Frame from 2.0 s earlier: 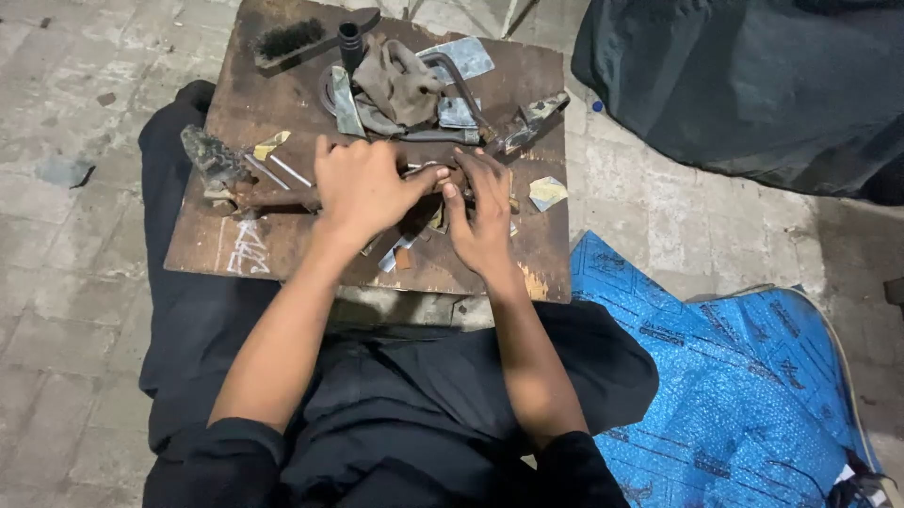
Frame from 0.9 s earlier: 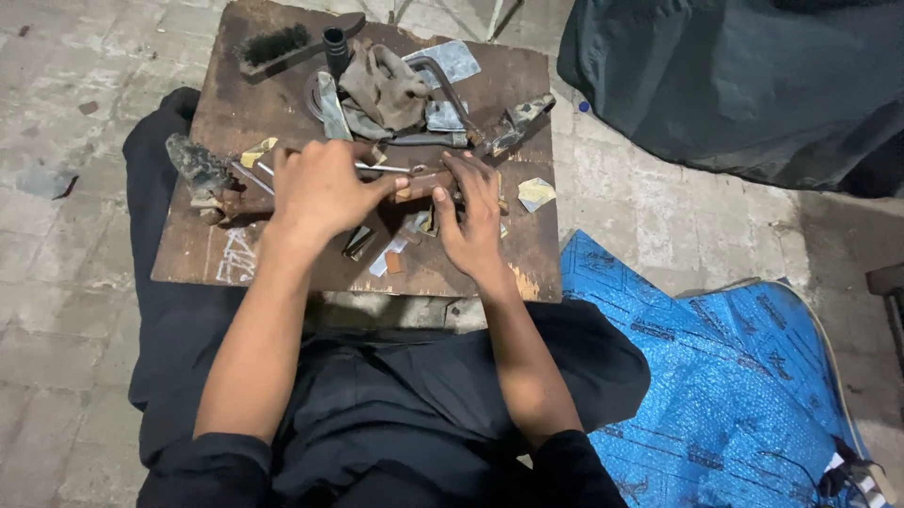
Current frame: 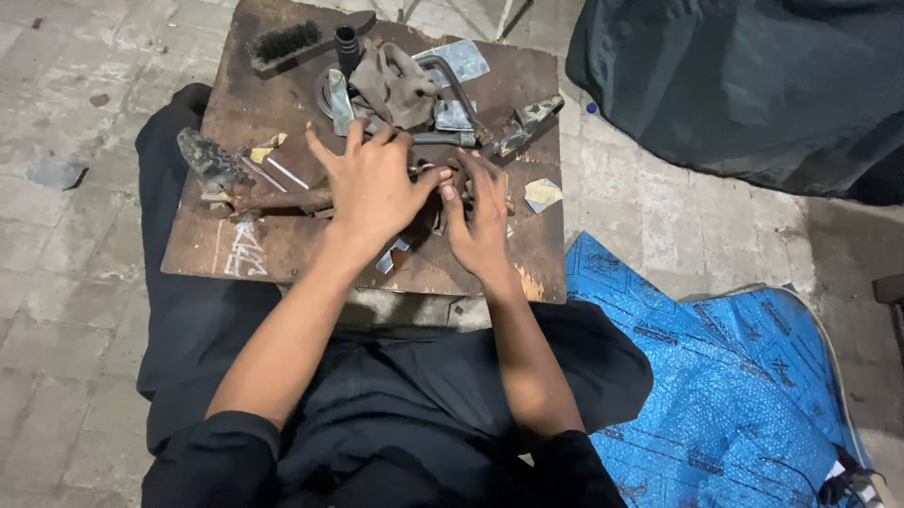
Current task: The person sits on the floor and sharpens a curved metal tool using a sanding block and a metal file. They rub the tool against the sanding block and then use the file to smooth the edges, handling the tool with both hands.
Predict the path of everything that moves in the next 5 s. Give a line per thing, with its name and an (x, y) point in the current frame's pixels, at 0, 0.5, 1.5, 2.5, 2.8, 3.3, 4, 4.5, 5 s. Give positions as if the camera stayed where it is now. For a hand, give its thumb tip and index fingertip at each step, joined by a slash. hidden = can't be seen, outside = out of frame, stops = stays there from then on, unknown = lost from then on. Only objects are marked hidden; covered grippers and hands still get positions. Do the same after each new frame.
left hand: (436, 168)/(409, 150) (437, 174)/(414, 161) (435, 172)/(419, 159) (403, 174)/(386, 172) (425, 175)/(409, 170) (411, 177)/(387, 179) (432, 178)/(383, 176) (434, 171)/(391, 174) (428, 179)/(394, 177)
right hand: (445, 188)/(455, 155) (444, 188)/(453, 154) (444, 190)/(455, 155) (447, 190)/(458, 154) (451, 189)/(457, 155) (445, 190)/(444, 164) (431, 197)/(436, 180) stops

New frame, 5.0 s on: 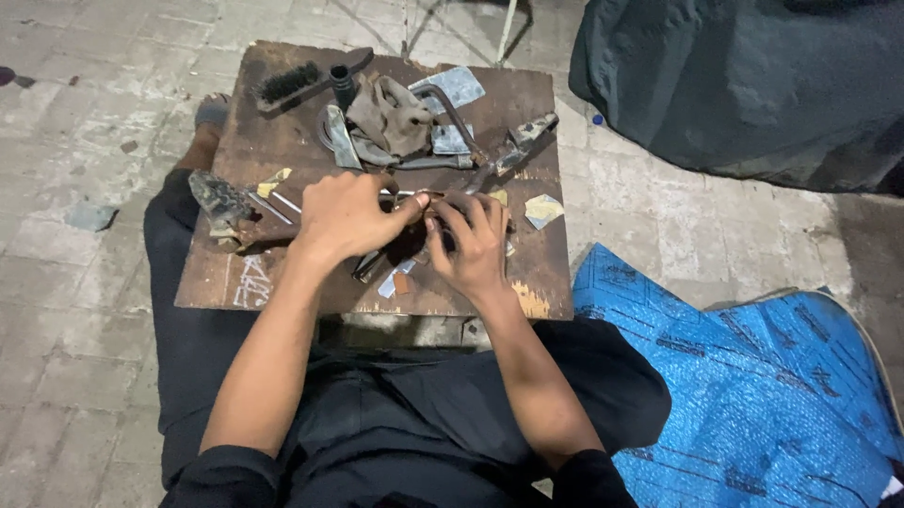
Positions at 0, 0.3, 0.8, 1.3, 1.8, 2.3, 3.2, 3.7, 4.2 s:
small piece of sandpaper: hidden hidden (421, 207) (422, 207) (420, 210) (429, 203) (428, 203) (435, 202) (447, 194)
left hand: (420, 203)/(389, 202) (419, 201)/(388, 199) (384, 224)/(364, 207) (371, 224)/(368, 221) (369, 237)/(371, 223) (382, 235)/(386, 211) (388, 233)/(385, 202) (390, 233)/(384, 206) (386, 231)/(376, 199)
right hand: (428, 217)/(431, 207) (423, 222)/(426, 205) (420, 224)/(423, 205) (421, 224)/(423, 205) (430, 218)/(430, 204) (434, 212)/(432, 198) (424, 201)/(438, 206) (424, 197)/(450, 209) (444, 187)/(454, 194)

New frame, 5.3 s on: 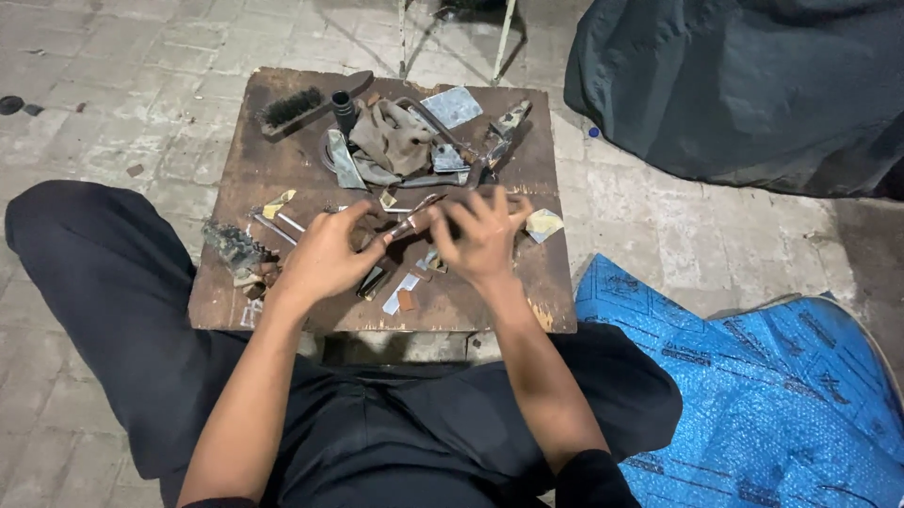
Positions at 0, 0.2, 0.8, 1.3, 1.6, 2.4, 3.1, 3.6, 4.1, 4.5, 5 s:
right hand: (436, 211)/(442, 211) (420, 225)/(423, 222) (428, 222)/(428, 217) stops

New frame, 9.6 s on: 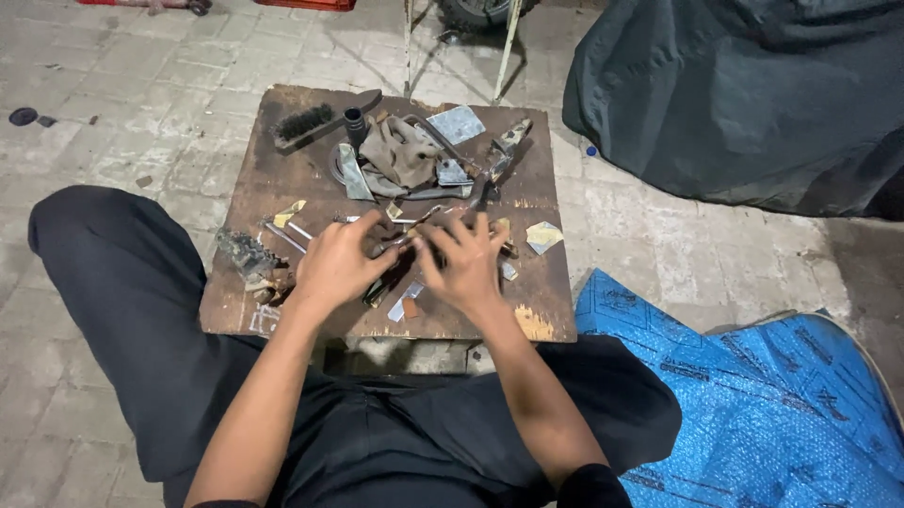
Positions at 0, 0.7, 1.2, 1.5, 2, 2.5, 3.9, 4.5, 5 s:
small piece of sandpaper: (418, 233) (431, 222) (433, 224) (431, 224) (429, 223) (428, 221) (431, 225) (438, 214) (419, 227)
left hand: (393, 257)/(380, 226) (394, 256)/(381, 226) (396, 259)/(380, 223) (394, 257)/(376, 225) (393, 258)/(374, 225) (394, 259)/(381, 247) (390, 258)/(376, 240) stops
right hand: (420, 241)/(420, 233) (430, 220)/(441, 231) (428, 224)/(438, 230) (429, 227)/(436, 230) (426, 224)/(435, 228) (428, 220)/(435, 225) (424, 229)/(432, 225) (436, 216)/(441, 214) (415, 232)/(420, 227)

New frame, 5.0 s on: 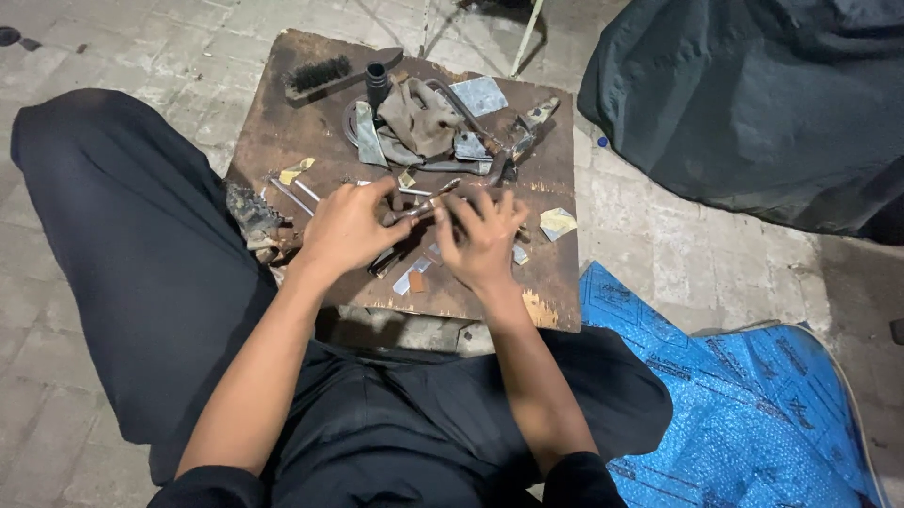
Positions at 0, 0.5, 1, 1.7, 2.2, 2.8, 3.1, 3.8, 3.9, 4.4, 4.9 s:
right hand: (436, 208)/(441, 203) (433, 207)/(435, 202) (448, 197)/(450, 197) (428, 207)/(431, 205) (445, 199)/(443, 199) (445, 201)/(439, 202) (454, 193)/(451, 194) (431, 206)/(430, 205) (449, 198)/(446, 196) (442, 202)/(439, 199) (431, 207)/(434, 205)

